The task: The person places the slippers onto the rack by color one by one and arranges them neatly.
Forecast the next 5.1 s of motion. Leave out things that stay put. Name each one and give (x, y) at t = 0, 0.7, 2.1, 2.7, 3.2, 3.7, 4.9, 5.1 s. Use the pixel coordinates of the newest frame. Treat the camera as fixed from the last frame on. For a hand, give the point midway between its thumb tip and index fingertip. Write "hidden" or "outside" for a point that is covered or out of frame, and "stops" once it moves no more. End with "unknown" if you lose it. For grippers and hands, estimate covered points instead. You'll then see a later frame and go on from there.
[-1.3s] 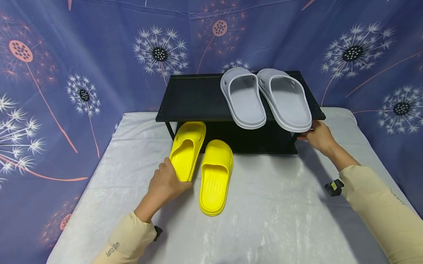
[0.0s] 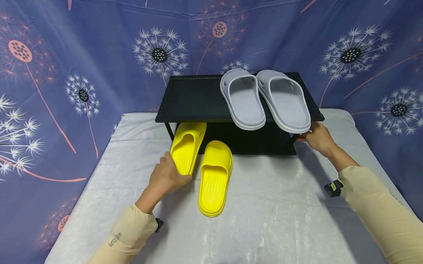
yellow slipper: (187, 147) (187, 145) (191, 142) (191, 139) (191, 137) (192, 135) stops
left hand: (183, 170) (184, 166) (188, 156) (189, 152) (189, 147) (190, 146) stops

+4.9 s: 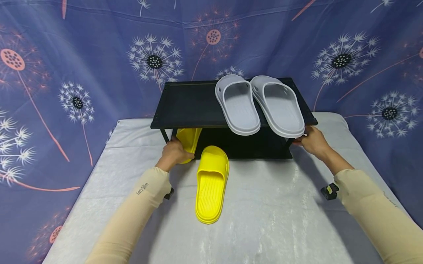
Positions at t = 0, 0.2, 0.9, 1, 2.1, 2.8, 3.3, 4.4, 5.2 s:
left hand: (186, 148) (186, 148) (187, 150) (187, 150) (187, 149) (188, 146) (198, 145) (217, 154) (214, 164)

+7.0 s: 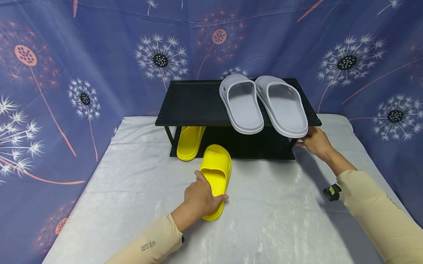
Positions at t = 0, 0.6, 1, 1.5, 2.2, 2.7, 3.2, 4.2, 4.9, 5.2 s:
yellow slipper: (215, 181) (216, 181) (216, 181) (217, 182) (218, 181) (219, 178) (218, 174) (217, 159) (218, 154) (218, 152)
left hand: (215, 186) (216, 187) (216, 187) (216, 187) (217, 185) (218, 183) (217, 178) (217, 162) (217, 157) (218, 155)

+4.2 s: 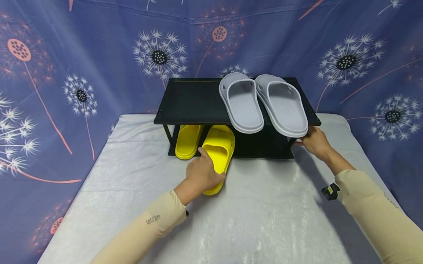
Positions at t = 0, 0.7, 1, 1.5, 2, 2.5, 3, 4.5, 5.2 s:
yellow slipper: (217, 158) (217, 153) (217, 151) (217, 149) (217, 147) (216, 145) (216, 143) (218, 139) (219, 137)
left hand: (216, 162) (217, 156) (217, 154) (217, 150) (217, 148) (215, 146) (215, 144) (219, 140) (220, 136)

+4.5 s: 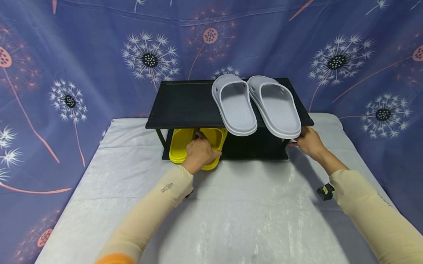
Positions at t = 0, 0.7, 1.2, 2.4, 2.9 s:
left hand: (212, 142) (214, 139) (215, 139) (211, 133) (206, 138)

